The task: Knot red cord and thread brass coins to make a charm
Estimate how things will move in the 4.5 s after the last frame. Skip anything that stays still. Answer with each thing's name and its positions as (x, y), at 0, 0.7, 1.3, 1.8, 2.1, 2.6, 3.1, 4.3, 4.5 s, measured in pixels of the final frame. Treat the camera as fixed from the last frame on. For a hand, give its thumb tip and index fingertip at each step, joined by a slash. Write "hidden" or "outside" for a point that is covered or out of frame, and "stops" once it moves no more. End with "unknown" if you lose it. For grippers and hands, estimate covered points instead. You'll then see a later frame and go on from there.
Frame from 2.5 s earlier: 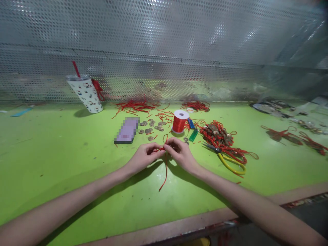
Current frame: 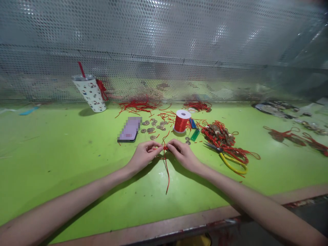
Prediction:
left hand: (166, 148)/(163, 150) (170, 157)/(167, 158) (172, 159)/(165, 162) (168, 151)/(165, 154) (166, 150)/(162, 154) (162, 146)/(162, 143) (165, 151)/(165, 150) (165, 149)/(168, 148) (168, 151)/(168, 155)
right hand: (167, 145)/(167, 151) (164, 147)/(165, 152) (166, 144)/(165, 148) (168, 146)/(166, 145) (167, 150)/(165, 145) (169, 145)/(168, 144) (169, 146)/(167, 144) (169, 146)/(169, 147) (168, 147)/(169, 149)

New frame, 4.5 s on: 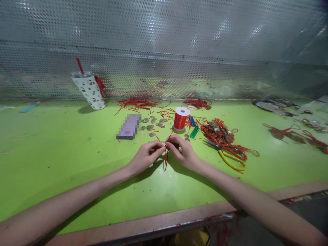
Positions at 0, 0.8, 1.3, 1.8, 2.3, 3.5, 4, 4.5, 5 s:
red cord charm with brass coins: (166, 148) (166, 149) (166, 147) (163, 146) (162, 145) (170, 143) (160, 145) (157, 147) (157, 153)
left hand: (167, 148)/(167, 152) (170, 154)/(166, 157) (169, 151)/(166, 154) (165, 146)/(163, 150) (163, 145)/(160, 149) (165, 147)/(165, 141) (162, 139)/(161, 147) (161, 138)/(162, 145) (163, 141)/(164, 145)
right hand: (166, 144)/(168, 146) (165, 142)/(165, 145) (166, 140)/(164, 145) (166, 143)/(166, 146) (169, 142)/(165, 144) (166, 140)/(169, 139) (162, 146)/(162, 149) (163, 148)/(162, 151) (160, 146)/(162, 149)

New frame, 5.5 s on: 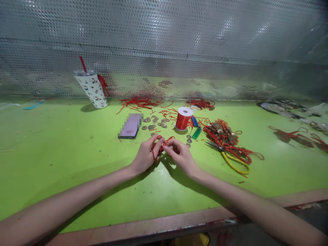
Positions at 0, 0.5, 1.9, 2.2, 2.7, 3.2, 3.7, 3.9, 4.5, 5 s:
left hand: (167, 140)/(163, 146) (165, 139)/(163, 145) (168, 139)/(165, 146) (165, 138)/(161, 151) (163, 138)/(160, 150) (165, 139)/(165, 148) (171, 145)/(167, 148) stops
right hand: (162, 146)/(167, 150) (162, 147)/(168, 151) (164, 143)/(169, 152) (163, 144)/(166, 152) (162, 146)/(165, 153) (165, 144)/(167, 152) (168, 142)/(170, 147) (168, 142)/(170, 148) (168, 141)/(170, 147) (170, 138)/(170, 141)

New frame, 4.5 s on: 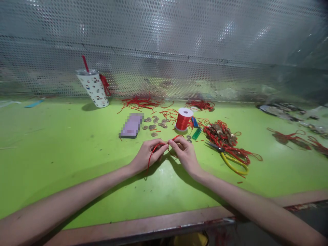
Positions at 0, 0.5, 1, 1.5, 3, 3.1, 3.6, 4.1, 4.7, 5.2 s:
red cord charm with brass coins: (160, 146) (164, 145) (167, 150) (163, 146) (162, 146) (162, 146) (163, 144) stops
left hand: (170, 146)/(168, 151) (170, 145)/(167, 150) (166, 149)/(170, 146) (159, 146)/(165, 145) (168, 146)/(164, 146) (167, 144)/(166, 144) (165, 141)/(166, 143) (164, 153)/(163, 156) (166, 156)/(168, 156) (166, 157)/(168, 156)
right hand: (168, 141)/(171, 147) (171, 138)/(171, 141) (172, 148)/(170, 149) (173, 137)/(168, 140) (161, 138)/(162, 140) (162, 137)/(163, 139) (162, 135)/(163, 136) (162, 138)/(165, 140) (161, 137)/(163, 139) (158, 133)/(164, 133)

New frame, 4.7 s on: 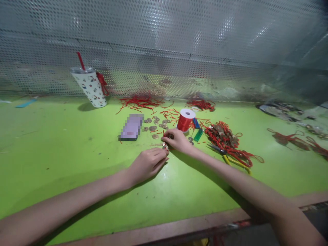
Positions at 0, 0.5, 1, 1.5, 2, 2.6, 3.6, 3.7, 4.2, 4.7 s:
left hand: (167, 159)/(169, 159) (167, 159)/(170, 158) (167, 159)/(170, 157) (167, 194)/(168, 180) (160, 158)/(159, 161) (164, 163)/(171, 149) (160, 154)/(166, 149) (160, 156)/(166, 154) (163, 155)/(166, 156) (165, 153)/(167, 157)
right hand: (162, 138)/(164, 141) (158, 134)/(165, 135) (164, 143)/(161, 144) (163, 145)/(161, 145) (163, 146)/(161, 145) (187, 136)/(182, 137) (187, 138)/(187, 139) (185, 139)/(184, 139) (172, 148)/(166, 148) (170, 148)/(166, 149)

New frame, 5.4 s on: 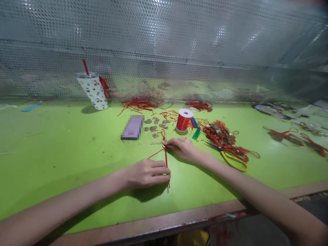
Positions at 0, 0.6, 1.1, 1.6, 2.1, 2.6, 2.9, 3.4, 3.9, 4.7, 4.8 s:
left hand: (164, 177)/(170, 182) (171, 159)/(170, 160) (168, 157)/(168, 159) (168, 158)/(168, 159) (167, 157)/(170, 158) (168, 157)/(166, 150) (166, 157)/(166, 157) (166, 157)/(166, 156) (166, 158)/(167, 159) (160, 155)/(167, 153) (159, 156)/(166, 153)
right hand: (169, 147)/(165, 146) (168, 146)/(164, 147) (169, 145)/(166, 145) (169, 146)/(167, 145) (167, 149)/(165, 147) (167, 149)/(165, 148) (168, 147)/(165, 153) (167, 153)/(167, 157) (168, 159)/(167, 162) (161, 179)/(161, 180) (159, 182)/(161, 183)

